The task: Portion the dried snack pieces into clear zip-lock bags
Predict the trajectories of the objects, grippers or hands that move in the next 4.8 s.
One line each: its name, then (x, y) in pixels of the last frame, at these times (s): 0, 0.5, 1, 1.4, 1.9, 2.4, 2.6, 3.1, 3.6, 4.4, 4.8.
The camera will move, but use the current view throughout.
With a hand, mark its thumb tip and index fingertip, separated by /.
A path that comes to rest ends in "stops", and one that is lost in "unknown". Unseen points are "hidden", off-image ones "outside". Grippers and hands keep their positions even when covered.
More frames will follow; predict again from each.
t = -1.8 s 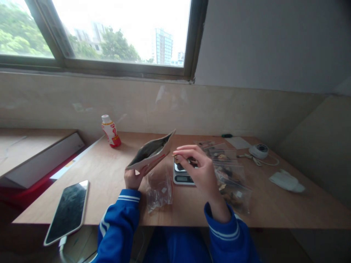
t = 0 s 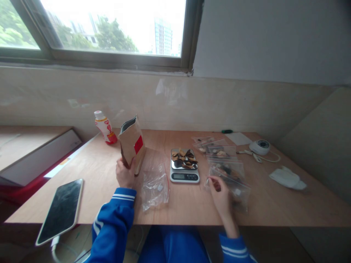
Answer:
brown paper pouch with red label: (132, 145) (132, 145) (132, 144) (132, 144) (134, 144) (133, 145) (137, 145) (138, 149) stops
clear zip-lock bag: (155, 190) (155, 190) (155, 190) (155, 190) (155, 190) (155, 190) (155, 190) (155, 193) (160, 190) (164, 170) (164, 173)
left hand: (135, 159)/(126, 158) (135, 158)/(127, 158) (135, 158)/(126, 158) (135, 158)/(126, 158) (135, 158)/(127, 158) (136, 158)/(125, 156) (138, 159)/(120, 154) (139, 171)/(125, 164) (157, 212)/(155, 184) (161, 176)/(156, 166) (162, 177)/(155, 175)
right hand: (211, 179)/(209, 178) (201, 174)/(196, 166) (200, 173)/(196, 164) (202, 171)/(198, 163) (198, 169)/(196, 165) (208, 175)/(202, 170) (185, 188)/(180, 184) (166, 194)/(164, 193) (169, 207)/(157, 195) (195, 164)/(192, 157) (194, 163)/(191, 160)

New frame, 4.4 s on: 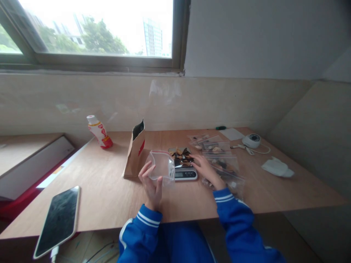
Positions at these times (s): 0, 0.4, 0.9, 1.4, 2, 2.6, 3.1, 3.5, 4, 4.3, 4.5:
clear zip-lock bag: (162, 169) (163, 173) (165, 176) stops
bunch of dried snack pieces: (182, 157) (182, 157) (182, 157) (182, 157) (182, 157) (179, 156) (181, 155) (185, 149) (167, 180) stops
left hand: (160, 176)/(154, 167) (161, 177)/(154, 175) (163, 177)/(156, 174) (161, 177)/(153, 175) (161, 178)/(155, 174) (158, 179)/(153, 176) stops
right hand: (192, 162)/(189, 155) (192, 161)/(188, 158) (188, 155)/(188, 151) (188, 168)/(185, 169) (185, 160)/(183, 157) (177, 159)/(185, 151) (183, 157)/(183, 156) (183, 148)/(183, 148) (162, 168)/(157, 159) (176, 157)/(177, 146) (178, 157)/(177, 149)

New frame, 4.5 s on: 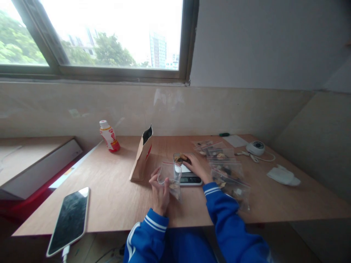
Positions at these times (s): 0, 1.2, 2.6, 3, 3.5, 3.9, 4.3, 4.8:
left hand: (165, 178)/(159, 178) (165, 178)/(160, 175) (165, 178)/(160, 177) (165, 178)/(160, 176) (167, 178)/(162, 176) (163, 180)/(159, 178) (162, 180)/(158, 178) (161, 184)/(161, 178)
right hand: (183, 162)/(182, 154) (172, 168)/(166, 165) (190, 159)/(189, 158) (171, 168)/(167, 160) (176, 162)/(172, 160) (187, 154)/(185, 153) (184, 158)/(180, 155) (178, 176)/(175, 169)

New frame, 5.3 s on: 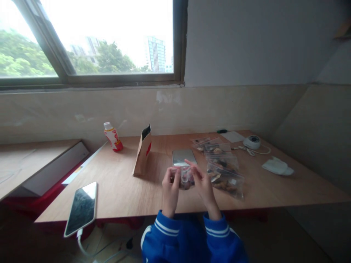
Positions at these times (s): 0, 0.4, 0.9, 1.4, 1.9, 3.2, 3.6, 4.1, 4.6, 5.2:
clear zip-lock bag: (184, 177) (187, 179) (189, 180) (192, 184) (193, 183) (187, 185) (187, 187) (185, 185) stops
bunch of dried snack pieces: (185, 183) (186, 185) (190, 186) (192, 189) (192, 187) (186, 191) (186, 192) (185, 191) stops
left hand: (177, 171)/(178, 169) (167, 169)/(173, 167) (170, 172)/(172, 168) (171, 174)/(172, 172) (171, 177)/(171, 176) (169, 178)/(169, 178) (168, 180)/(168, 179) (171, 179)/(171, 177) (170, 179)/(169, 175) (169, 179)/(169, 176)
right hand: (193, 166)/(187, 160) (207, 164)/(201, 164) (212, 166)/(207, 164) (217, 170)/(213, 170) (221, 170)/(215, 172) (206, 172)/(205, 172) (207, 172)/(206, 173) (200, 174)/(198, 170) (200, 175)/(197, 174) (199, 174)/(197, 175)

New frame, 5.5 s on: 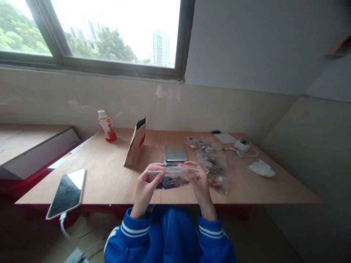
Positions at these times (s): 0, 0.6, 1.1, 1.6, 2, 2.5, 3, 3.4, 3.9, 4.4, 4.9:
brown paper pouch with red label: (136, 144) (136, 144) (136, 144) (136, 144) (136, 144) (136, 144) (136, 144) (136, 144) (136, 144) (134, 141) (141, 156)
clear zip-lock bag: (173, 177) (172, 178) (171, 179) (171, 179) (170, 180) (170, 180) (171, 181) (210, 178) (209, 180) (210, 173) (210, 173)
bunch of dried snack pieces: (172, 182) (171, 182) (170, 183) (170, 184) (169, 184) (170, 186) (170, 187) (209, 184) (207, 185) (207, 178) (207, 178)
left hand: (164, 172)/(164, 170) (162, 171)/(162, 171) (165, 173)/(166, 174) (165, 172)/(166, 174) (168, 174)/(169, 175) (170, 173)/(170, 174) (163, 167)/(167, 175) (160, 167)/(163, 163) (137, 161)/(121, 151) (132, 153)/(129, 148) (130, 164)/(130, 161)
right hand: (186, 169)/(184, 164) (183, 168)/(181, 169) (176, 173)/(176, 173) (178, 172)/(178, 174) (174, 174)/(170, 175) (172, 172)/(171, 173) (180, 168)/(172, 174) (221, 168)/(223, 166) (217, 174)/(216, 168) (211, 165)/(208, 163) (212, 168)/(210, 165)

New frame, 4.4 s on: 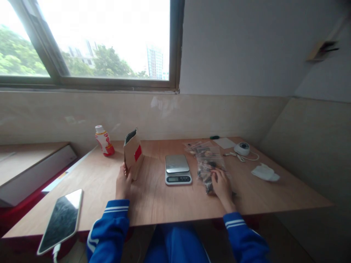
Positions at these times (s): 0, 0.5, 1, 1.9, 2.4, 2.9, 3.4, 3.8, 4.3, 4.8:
brown paper pouch with red label: (133, 155) (141, 170) stops
clear zip-lock bag: (214, 182) (213, 182) (219, 182) (167, 198) (170, 200) (171, 199) (182, 204) (182, 188) (173, 191) (161, 189)
bunch of dried snack pieces: (211, 188) (211, 187) (220, 188) (174, 206) hidden hidden hidden (181, 190) (173, 198) (163, 192)
left hand: (132, 168)/(128, 162) (130, 181)/(130, 176) (138, 198)/(132, 196) (171, 191)/(175, 196) (171, 195)/(174, 206) (176, 194)/(178, 205) (176, 196)/(176, 208) (172, 195)/(169, 211) (169, 200)/(173, 189) (164, 194)/(165, 188)
right hand: (214, 174)/(211, 172) (215, 177)/(212, 174) (223, 169)/(220, 171) (171, 193)/(169, 197) (171, 197)/(171, 200) (178, 195)/(178, 200) (177, 196)/(181, 200) (189, 169)/(193, 173) (180, 174)/(184, 176) (165, 186)/(163, 182)

